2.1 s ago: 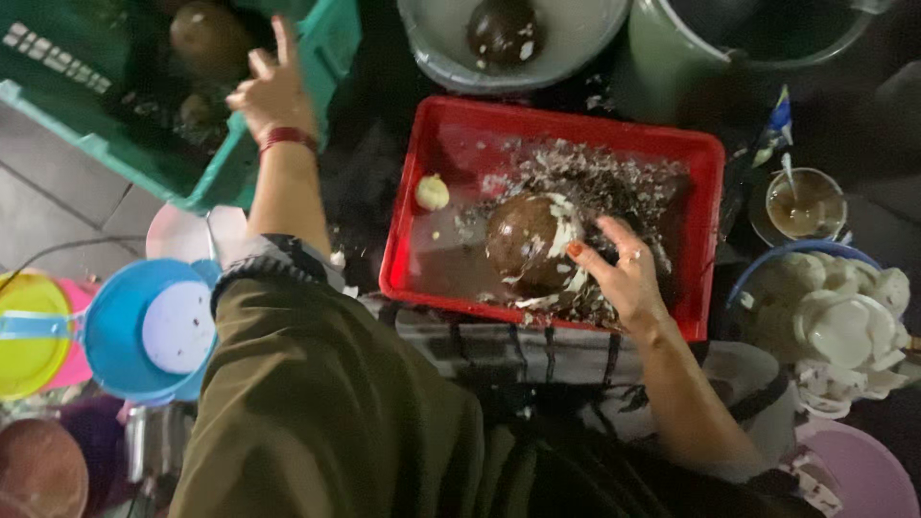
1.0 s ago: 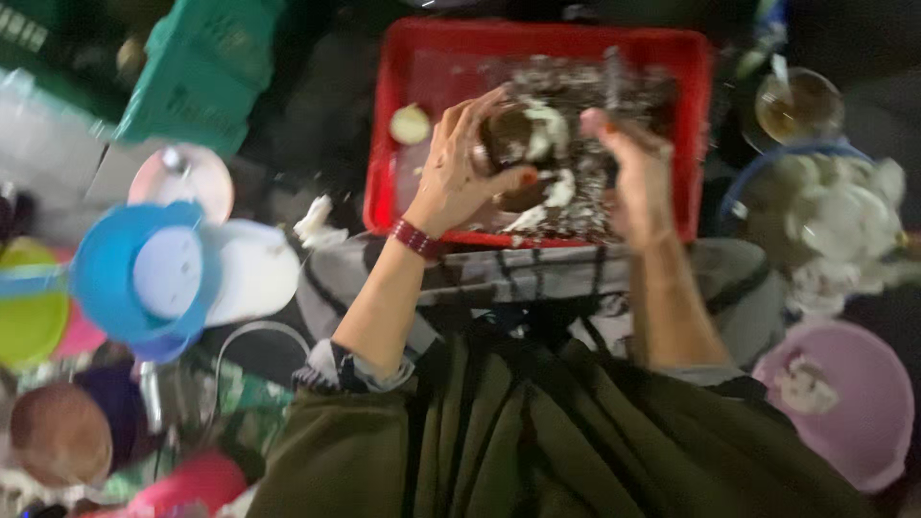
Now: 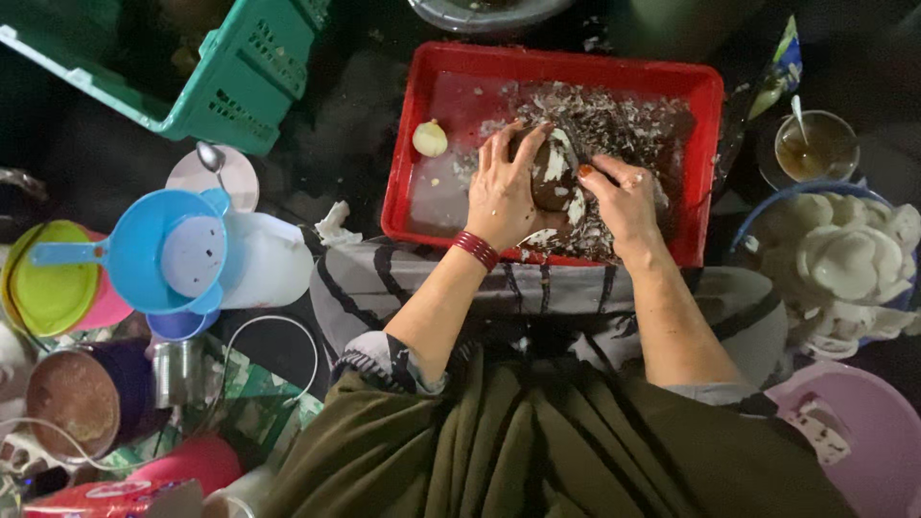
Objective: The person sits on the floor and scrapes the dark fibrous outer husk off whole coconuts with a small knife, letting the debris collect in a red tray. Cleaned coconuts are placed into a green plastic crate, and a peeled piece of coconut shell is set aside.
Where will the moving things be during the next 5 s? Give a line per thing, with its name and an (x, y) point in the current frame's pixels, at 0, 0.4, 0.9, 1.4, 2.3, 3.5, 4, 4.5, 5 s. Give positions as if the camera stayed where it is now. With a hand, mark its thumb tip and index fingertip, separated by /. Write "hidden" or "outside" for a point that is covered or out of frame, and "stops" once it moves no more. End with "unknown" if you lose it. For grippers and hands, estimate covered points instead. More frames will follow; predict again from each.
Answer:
partly peeled brown coconut: (547, 168) (545, 170) (544, 168) (550, 173) (546, 175) (537, 198) (540, 191) (537, 196) (551, 196)
small metal peeling knife: (571, 144) (586, 146) (556, 144) hidden hidden (569, 164) (559, 147) (560, 154) (562, 160)
left hand: (560, 223)/(544, 121) (560, 225)/(531, 124) (555, 210)/(538, 128) (550, 216)/(543, 134) (544, 210)/(545, 129) (546, 237)/(496, 165) (564, 232)/(511, 157) (560, 214)/(537, 151) (558, 236)/(535, 159)
right hand: (584, 172)/(586, 160) (595, 170)/(589, 157) (549, 186)/(547, 162) (581, 165)/(591, 145) (560, 170)/(562, 159) (585, 167)/(578, 162) (568, 180)/(570, 171) (560, 183)/(563, 171) (571, 184)/(572, 181)

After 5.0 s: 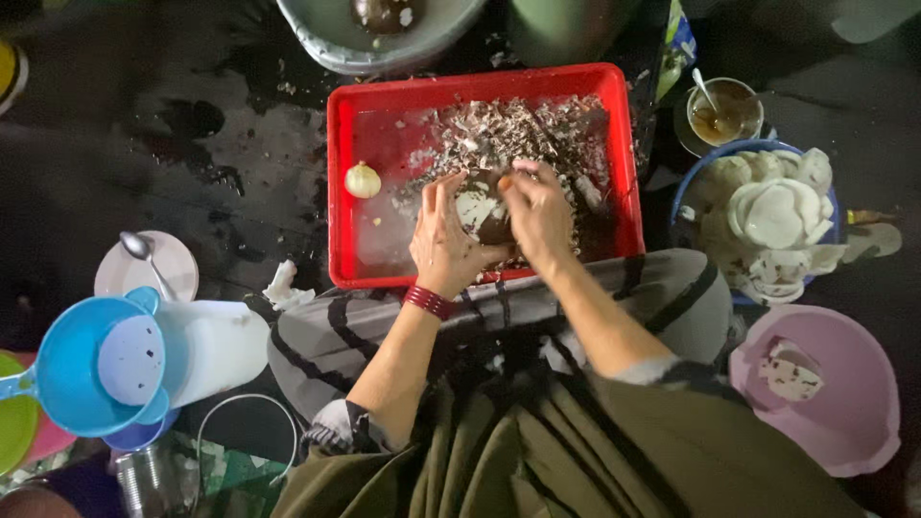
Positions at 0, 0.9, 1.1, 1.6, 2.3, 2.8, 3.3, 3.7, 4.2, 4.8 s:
partly peeled brown coconut: (485, 210) (474, 207) (472, 210) (483, 200) (483, 205) (483, 199) (474, 190) (487, 175) (468, 176) (475, 187)
small metal peeling knife: (489, 173) (477, 179) (460, 182) (496, 157) (499, 159) (519, 146) (490, 149) (499, 130) (498, 125) (491, 138)
left hand: (501, 246)/(461, 178) (508, 233)/(467, 169) (507, 220)/(466, 167) (504, 237)/(470, 167) (503, 239)/(477, 167) (510, 214)/(464, 155) (508, 207)/(469, 155) (508, 190)/(465, 141) (505, 201)/(438, 165) (505, 208)/(460, 156)
right hand: (503, 194)/(504, 189) (493, 198)/(493, 182) (493, 194)/(492, 175) (498, 183)/(503, 176) (494, 181)/(488, 169) (520, 169)/(516, 164) (501, 170)/(502, 162) (507, 152)/(503, 138) (510, 150)/(500, 142) (496, 158)/(491, 158)

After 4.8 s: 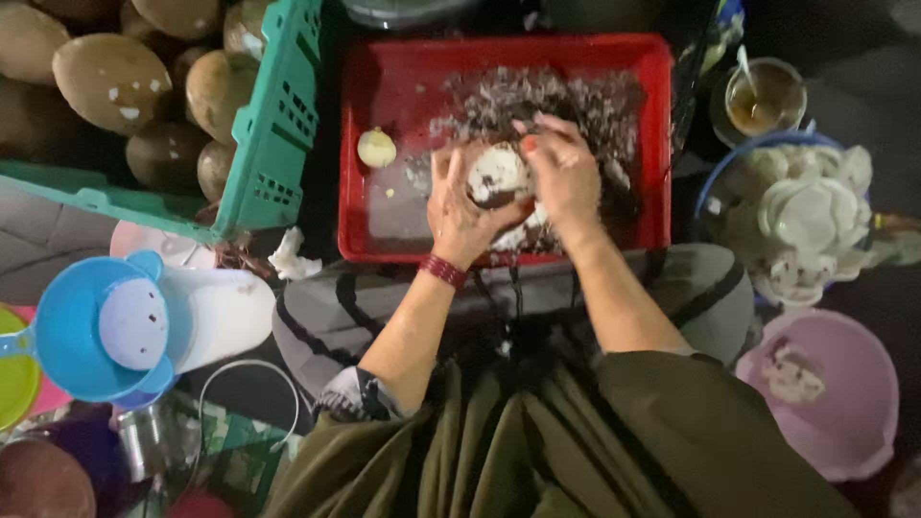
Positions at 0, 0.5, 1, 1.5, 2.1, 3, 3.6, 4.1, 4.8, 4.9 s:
small metal peeling knife: (520, 125) (523, 120) (526, 114) (531, 97) (513, 126) (551, 103) (540, 128) (514, 121) (541, 103) (536, 96)
left hand: (528, 201)/(485, 142) (527, 204)/(487, 138) (533, 207)/(493, 134) (521, 200)/(469, 145) (533, 198)/(501, 148) (521, 190)/(487, 132) (530, 195)/(501, 135) (527, 196)/(496, 143) (512, 231)/(469, 130) (516, 226)/(478, 123)
right hand: (523, 147)/(517, 146) (531, 142)/(530, 133) (515, 135)/(515, 126) (553, 128)/(536, 127) (526, 144)/(526, 133) (554, 139)/(537, 136) (532, 144)/(530, 144) (532, 140)/(531, 137) (550, 139)/(540, 135) (548, 133)/(538, 129)

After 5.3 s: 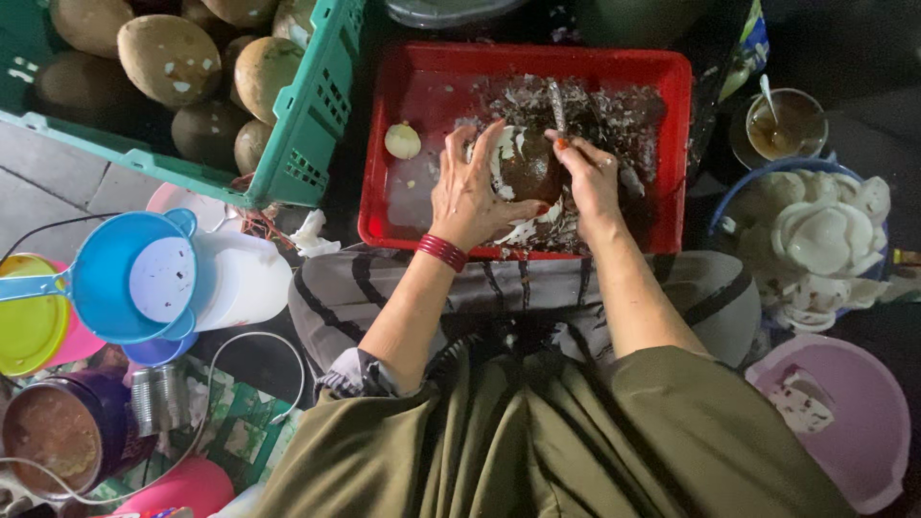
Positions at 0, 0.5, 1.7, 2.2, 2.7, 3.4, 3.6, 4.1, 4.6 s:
partly peeled brown coconut: (521, 167) (527, 175) (526, 190) (527, 190) (507, 172) (497, 194) (497, 189) (499, 200) (496, 203)
small metal peeling knife: (557, 109) (589, 128) hidden hidden hidden hidden hidden (597, 183) (531, 178)
red plastic tray: (525, 151) (525, 151) (525, 151) (528, 162) (524, 175) (516, 177) stops
left hand: (537, 213)/(497, 121) (545, 219)/(504, 133) (543, 238)/(510, 154) (540, 233)/(507, 150) (520, 209)/(481, 136) (515, 231)/(474, 157) (514, 224)/(473, 149) (503, 252)/(472, 158) (513, 245)/(487, 151)
right hand: (560, 147)/(547, 136) (590, 127)/(606, 107) outside (686, 174)/(692, 164) (667, 193)/(665, 184) (621, 225)/(620, 210) (607, 235)/(595, 198) (583, 192)/(595, 170) (528, 202)/(526, 194)

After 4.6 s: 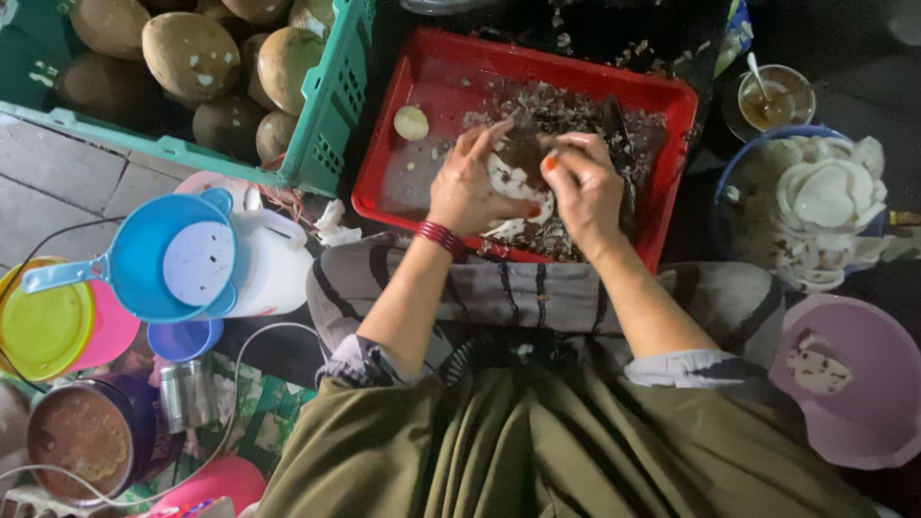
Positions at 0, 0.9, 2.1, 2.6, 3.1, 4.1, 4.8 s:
small metal peeling knife: (547, 144) (548, 139) (547, 114) (498, 152) (536, 126) (540, 122) (569, 92)
left hand: (536, 207)/(508, 113) (535, 207)/(513, 131) (541, 207)/(527, 121) (546, 193)/(511, 122) (544, 187)/(523, 118) (539, 197)/(509, 122) (533, 194)/(506, 110)
right hand: (547, 166)/(542, 162) (551, 160)/(544, 156) (558, 139)/(546, 137) (541, 159)/(540, 148) (533, 145)/(539, 141) (543, 142)/(541, 132) (568, 131)/(553, 130)

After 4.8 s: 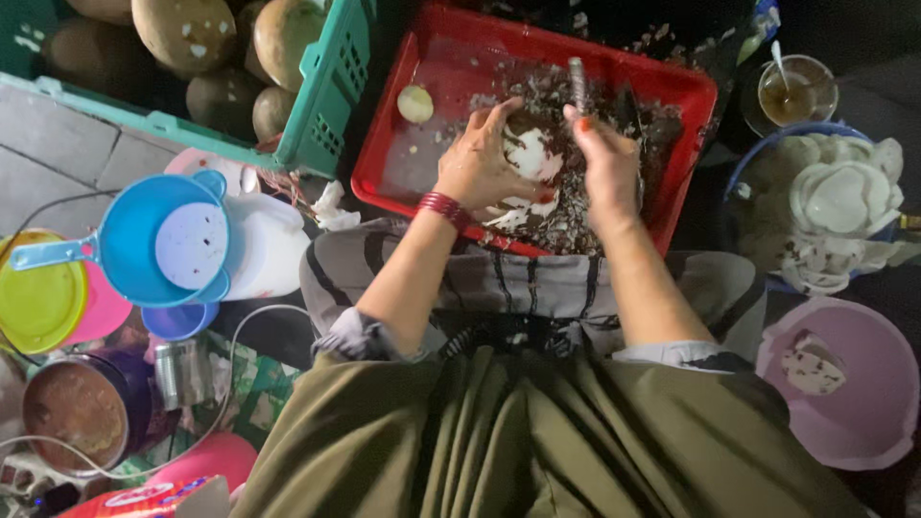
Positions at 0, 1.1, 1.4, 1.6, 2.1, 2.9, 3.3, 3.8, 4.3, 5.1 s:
small metal peeling knife: (578, 89) (539, 129) (529, 130) (523, 128) (590, 110) (548, 117) (563, 128) (552, 91) (530, 128) (489, 159)
left hand: (535, 196)/(511, 105) (537, 202)/(512, 114) (528, 212)/(512, 121) (528, 209)/(513, 116) (541, 201)/(516, 100) (526, 199)/(514, 114) (524, 196)/(522, 112) (532, 198)/(519, 116) (535, 181)/(530, 107) (520, 182)/(523, 110)
right hand: (575, 132)/(560, 128) (548, 150)/(550, 139) (538, 149)/(543, 140) (534, 151)/(540, 138) (583, 136)/(574, 142) (555, 148)/(547, 136) (557, 148)/(553, 131) (550, 140)/(554, 130) (536, 150)/(539, 135) (530, 156)/(529, 135)

